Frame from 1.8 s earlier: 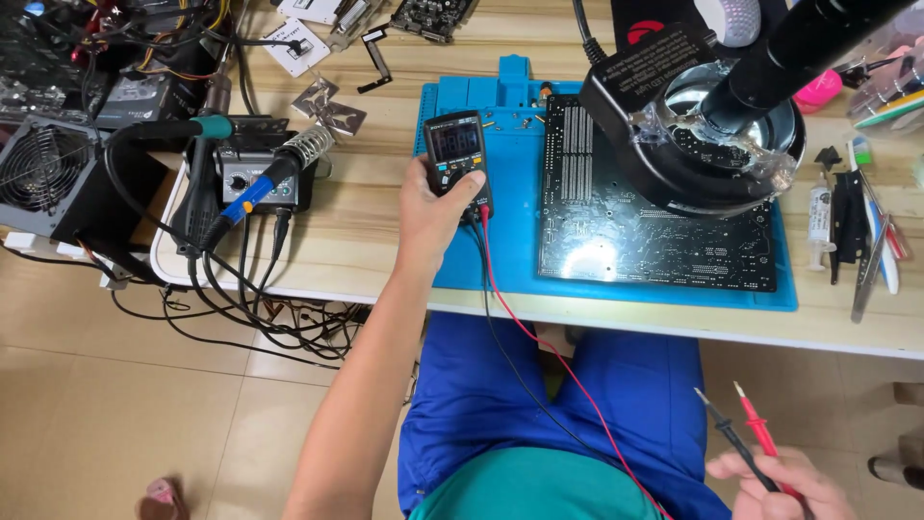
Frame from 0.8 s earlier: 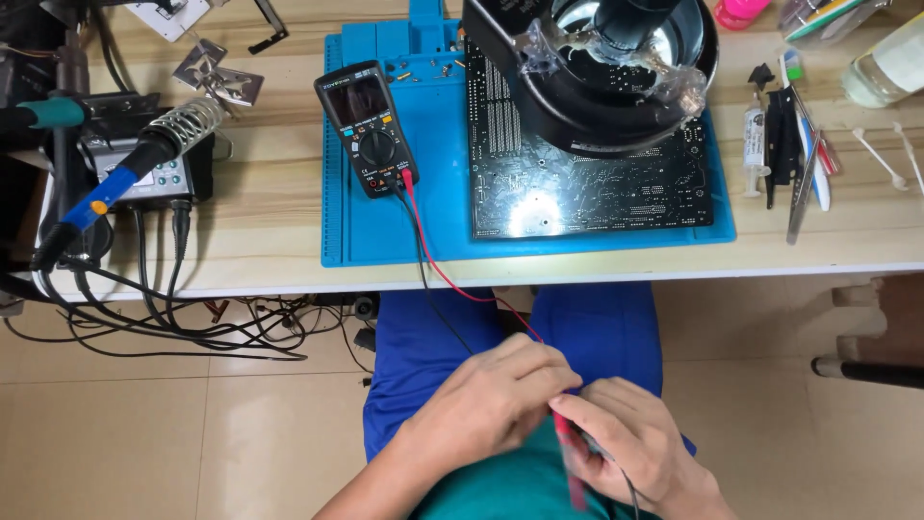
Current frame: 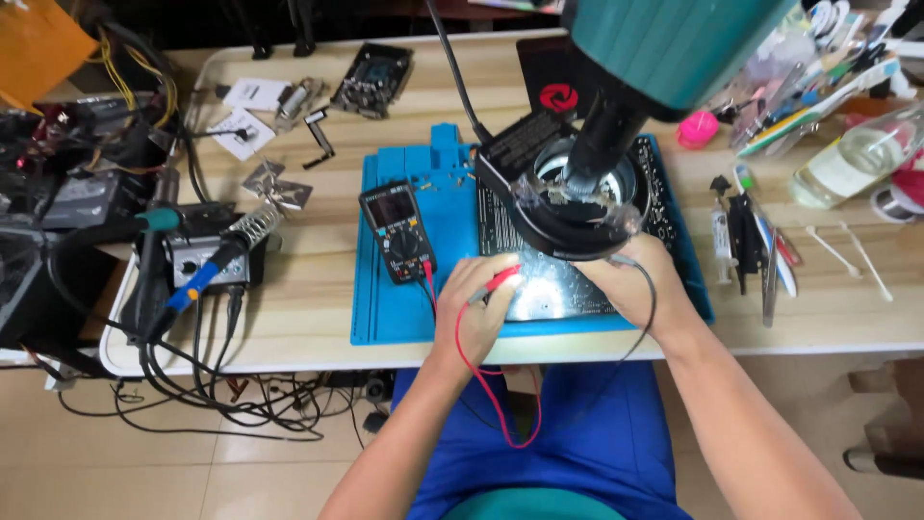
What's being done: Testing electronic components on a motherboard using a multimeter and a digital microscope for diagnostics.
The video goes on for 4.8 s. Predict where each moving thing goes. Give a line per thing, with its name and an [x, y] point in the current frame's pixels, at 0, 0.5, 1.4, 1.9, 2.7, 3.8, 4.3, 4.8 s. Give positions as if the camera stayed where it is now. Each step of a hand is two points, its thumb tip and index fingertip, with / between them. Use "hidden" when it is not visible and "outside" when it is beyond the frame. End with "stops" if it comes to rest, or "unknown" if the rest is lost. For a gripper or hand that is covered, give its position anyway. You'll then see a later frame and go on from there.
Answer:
black multimeter probe: [612, 259] [570, 250] hidden hidden [548, 259] stops
right hand: [578, 242]/[581, 245] [540, 227]/[548, 251] [551, 209]/[556, 234] [542, 219]/[547, 244] [540, 228]/[547, 255] [544, 241]/[543, 262] stops

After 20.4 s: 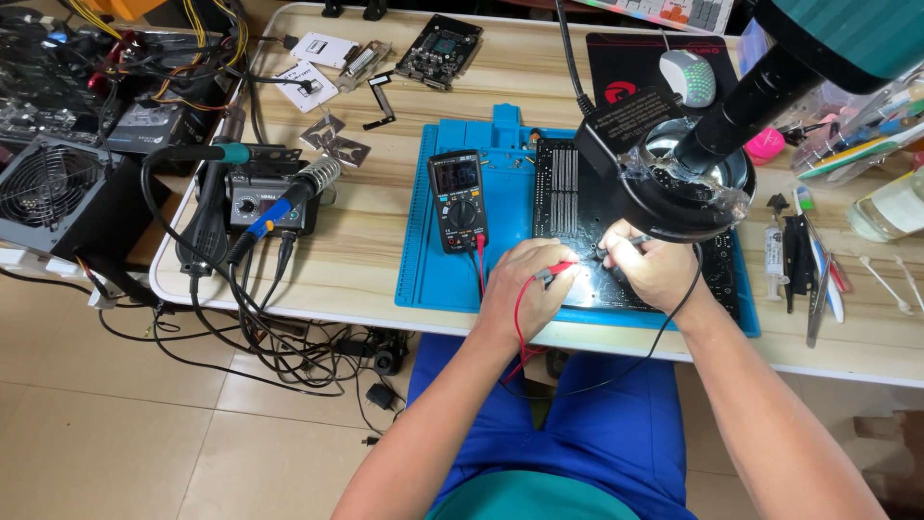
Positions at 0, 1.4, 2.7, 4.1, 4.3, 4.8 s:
black multimeter probe: [619, 246] [619, 247] [618, 249] [658, 275] [659, 288] [652, 283]
right hand: [611, 236]/[606, 256] [611, 236]/[604, 257] [612, 238]/[605, 256] [641, 259]/[630, 244] [630, 285]/[644, 249] [617, 296]/[635, 254]

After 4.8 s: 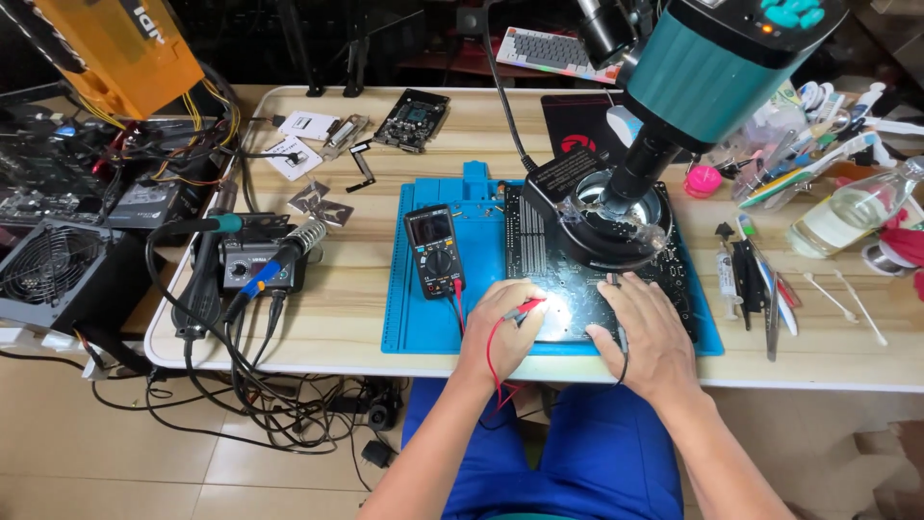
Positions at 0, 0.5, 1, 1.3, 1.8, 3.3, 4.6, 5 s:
red multimeter probe: [525, 308] [523, 307] [514, 298] [516, 292] [516, 289] [532, 295] [535, 297] [521, 288]
black multimeter probe: [618, 312] [616, 314] [618, 320] [622, 329] [624, 328] [619, 315] [621, 319] [683, 301]
left hand: [539, 308]/[544, 299] [541, 306]/[544, 298] [540, 290]/[541, 280] [534, 285]/[537, 268] [541, 297]/[526, 263] [530, 313]/[550, 301] [537, 312]/[548, 300] [534, 299]/[534, 286]
right hand: [589, 326]/[600, 286] [577, 342]/[598, 290] [581, 338]/[602, 290] [583, 338]/[604, 291] [582, 339]/[606, 289] [585, 332]/[599, 295] [585, 336]/[602, 303] [660, 297]/[665, 273]

